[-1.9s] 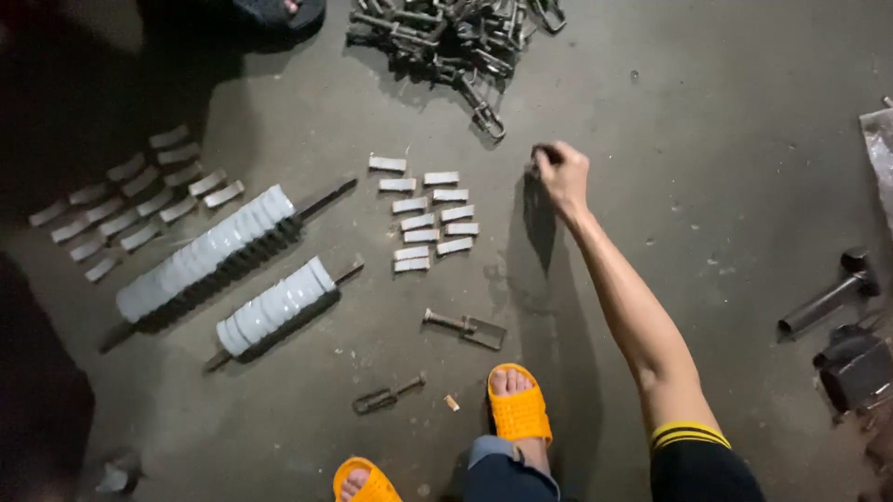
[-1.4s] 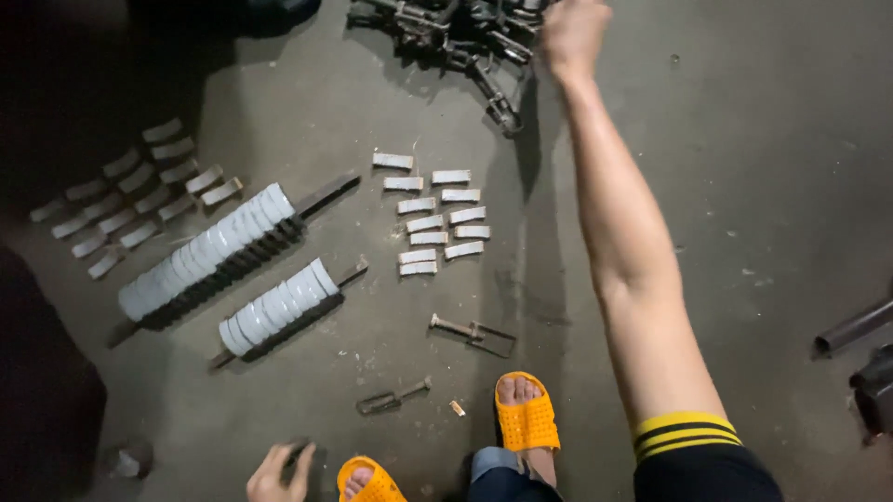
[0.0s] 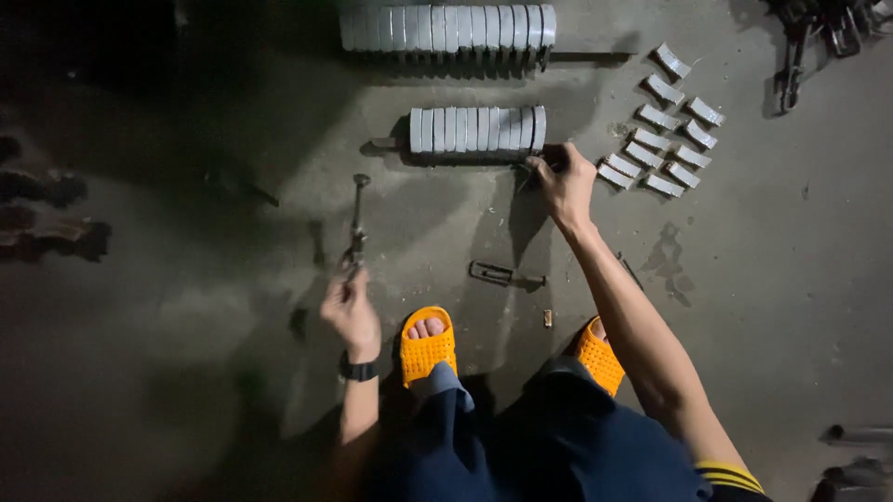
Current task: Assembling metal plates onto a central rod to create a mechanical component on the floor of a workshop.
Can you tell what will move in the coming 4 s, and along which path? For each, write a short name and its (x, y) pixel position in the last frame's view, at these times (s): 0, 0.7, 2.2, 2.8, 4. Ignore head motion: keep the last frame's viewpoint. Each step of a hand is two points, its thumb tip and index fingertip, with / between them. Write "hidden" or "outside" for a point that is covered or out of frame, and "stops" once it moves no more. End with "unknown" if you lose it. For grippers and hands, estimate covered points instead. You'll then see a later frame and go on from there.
dark screw clamp with long bolt: (356, 234) (509, 146) (497, 211) (511, 227) (601, 324)
large curved grey metal plate: (539, 128) (571, 213) (459, 188) (466, 198) (505, 251)
small curved grey metal plate: (614, 176) (614, 176) (614, 176) hidden (556, 217)
left hand: (365, 269)/(366, 270) (495, 225)/(478, 153) (461, 210)/(472, 180) (463, 210)/(483, 191) (520, 277)/(523, 260)
right hand: (532, 158)/(549, 151) (586, 254)/(597, 247) (624, 149)/(644, 84) (597, 179)/(593, 168) (524, 294)/(551, 288)

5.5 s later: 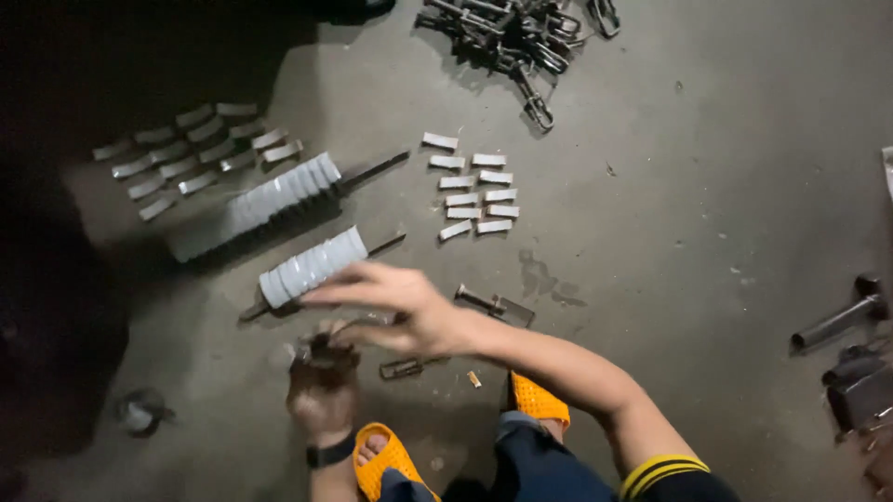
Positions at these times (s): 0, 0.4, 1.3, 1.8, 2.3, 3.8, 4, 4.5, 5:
dark screw clamp with long bolt: (321, 354) (320, 360) (314, 342) (205, 370) (218, 387) (206, 473) (204, 464) (256, 388) (284, 371)
large curved grey metal plate: (301, 353) (338, 366) (276, 390) (216, 412) (208, 426) (186, 447) (194, 439) (197, 424) (251, 382)
left hand: (301, 359)/(311, 340) (303, 359)/(314, 352) (297, 368)/(298, 357) (195, 418)/(199, 406) (233, 401)/(238, 390) (202, 442)/(183, 441) (212, 433)/(188, 435) (206, 428)/(209, 421) (262, 399)/(260, 387)
right hand: (351, 321)/(331, 285) (604, 45)/(602, 57) (428, 316)/(436, 317) (216, 484)/(219, 456) (206, 460)/(200, 449) outside/(159, 472) outside/(152, 483) (270, 422)/(277, 394) (263, 406)/(273, 398)

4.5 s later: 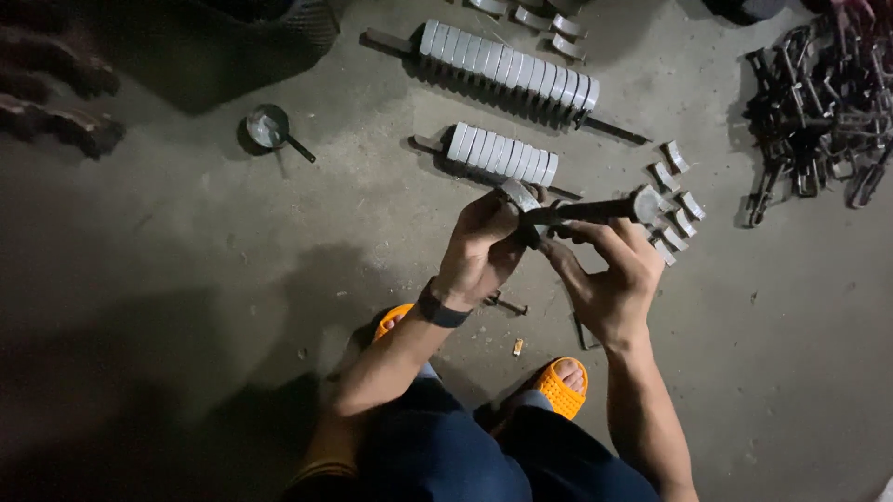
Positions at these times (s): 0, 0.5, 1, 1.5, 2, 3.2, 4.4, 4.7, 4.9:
dark screw clamp with long bolt: (586, 212) (589, 218) (566, 248) (562, 257) (564, 265) (558, 277) (486, 303) (490, 315) (489, 312)
large curved grey metal plate: (518, 195) (519, 199) (521, 228) (534, 240) (545, 232) (557, 245) (531, 299) (540, 310) (539, 306)
screw clamp with wide rectangular frame: (582, 332) (582, 332) (582, 332) (582, 332) (582, 332) (582, 332) (623, 329) (600, 325) (698, 349)
left hand: (523, 204)/(527, 202) (513, 219)/(521, 209) (541, 239)/(546, 220) (552, 256)/(558, 236) (535, 261)/(549, 225) (529, 263)/(557, 237) (529, 286)/(544, 281) (529, 292)/(548, 295) (531, 291)/(548, 288)
right hand: (542, 243)/(569, 229) (565, 228)/(582, 230) (617, 271)/(619, 279) (592, 273)/(594, 295) (585, 284)/(589, 283) (572, 292)/(566, 311) (637, 340)/(642, 324) (645, 315)/(644, 308) (649, 343)/(662, 326)

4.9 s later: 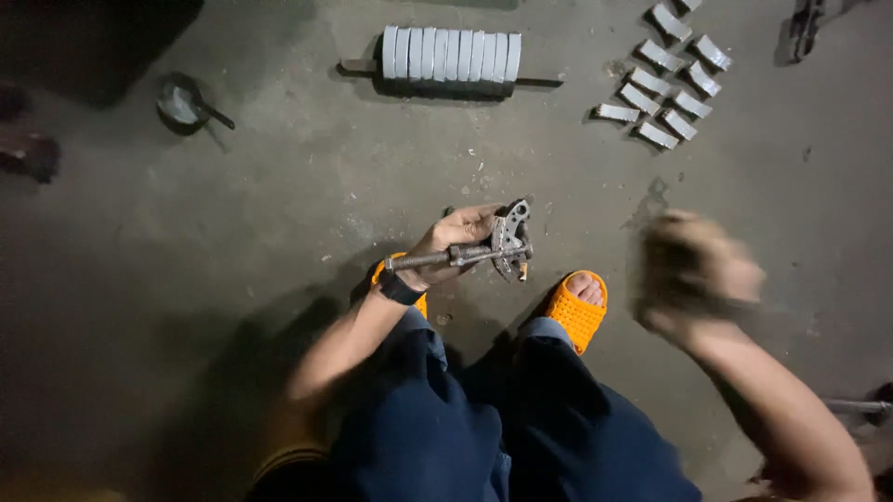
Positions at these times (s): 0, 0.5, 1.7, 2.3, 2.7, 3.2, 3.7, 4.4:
dark screw clamp with long bolt: (455, 257) (461, 258) (523, 237) (401, 269) (451, 252) (499, 265) (503, 270) (515, 265)
large curved grey metal plate: (511, 237) (511, 233) (524, 183) (396, 239) (445, 228) (512, 258) (514, 258) (524, 252)
screw clamp with wide rectangular frame: (670, 272) (588, 253) (546, 257) (573, 209) stops
screw clamp with narrow loop frame: (493, 231) (493, 231) (493, 231) (493, 231) (542, 199) (529, 304) (519, 305) (531, 303)
left hand: (495, 222)/(519, 213) (501, 222)/(523, 214) (500, 196)/(523, 163) (432, 251)/(416, 243) (467, 243)/(454, 230) (491, 271)/(499, 261) (493, 275)/(501, 267) (496, 254)/(525, 241)
right hand: (621, 266)/(635, 243) (604, 254)/(609, 224) (520, 265)/(524, 268) (513, 230)/(518, 193) (513, 215)/(525, 197) (539, 312)/(489, 297) (514, 319)/(510, 317) (536, 330)/(498, 310)

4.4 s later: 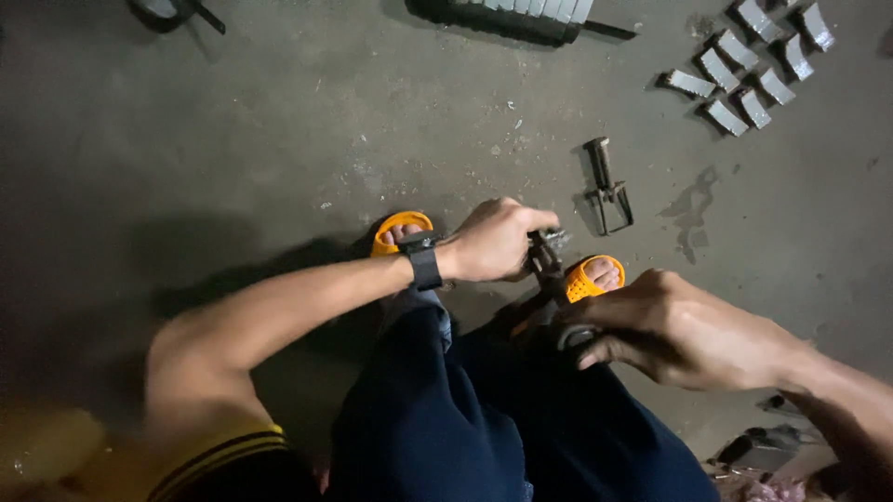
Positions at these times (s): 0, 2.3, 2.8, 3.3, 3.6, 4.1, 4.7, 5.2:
screw clamp with narrow loop frame: (565, 314) (509, 198) stops
dark screw clamp with long bolt: outside outside outside outside outside (633, 200) (472, 185) (339, 166)
right hand: (581, 362)/(537, 330) (581, 239)/(590, 211) (811, 159)/(819, 145) outside outside (674, 198)/(687, 205) (548, 191)/(558, 140) (575, 60)/(588, 47)

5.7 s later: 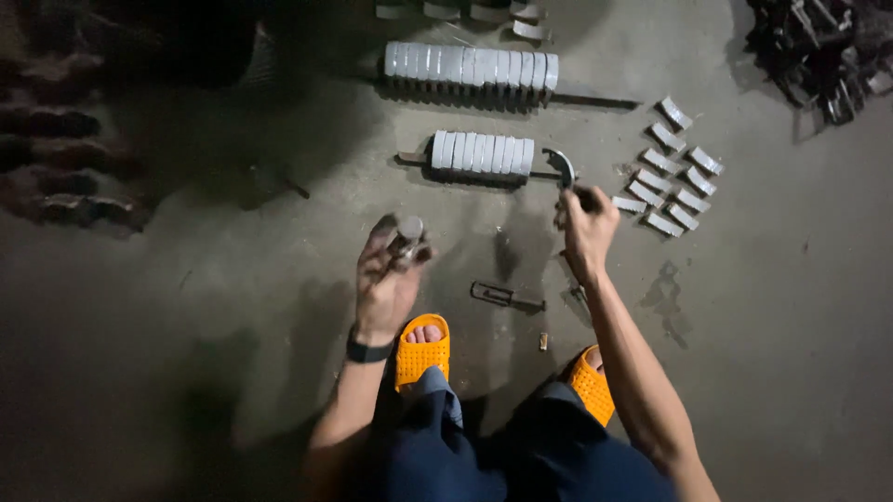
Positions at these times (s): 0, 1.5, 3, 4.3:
dark screw clamp with long bolt: (407, 241) (500, 212) (539, 224) (537, 241)
large curved grey metal plate: (562, 166) (479, 199) (482, 208) (518, 217)
small curved grey metal plate: (629, 205) (629, 205) (550, 240) hidden
left hand: (410, 252)/(400, 225) (473, 201)/(489, 203) (489, 222)/(508, 199) (515, 225)/(536, 225)
right hand: (559, 196)/(561, 202) (493, 208)/(496, 197) (543, 256)/(564, 263) (540, 232)/(545, 211)

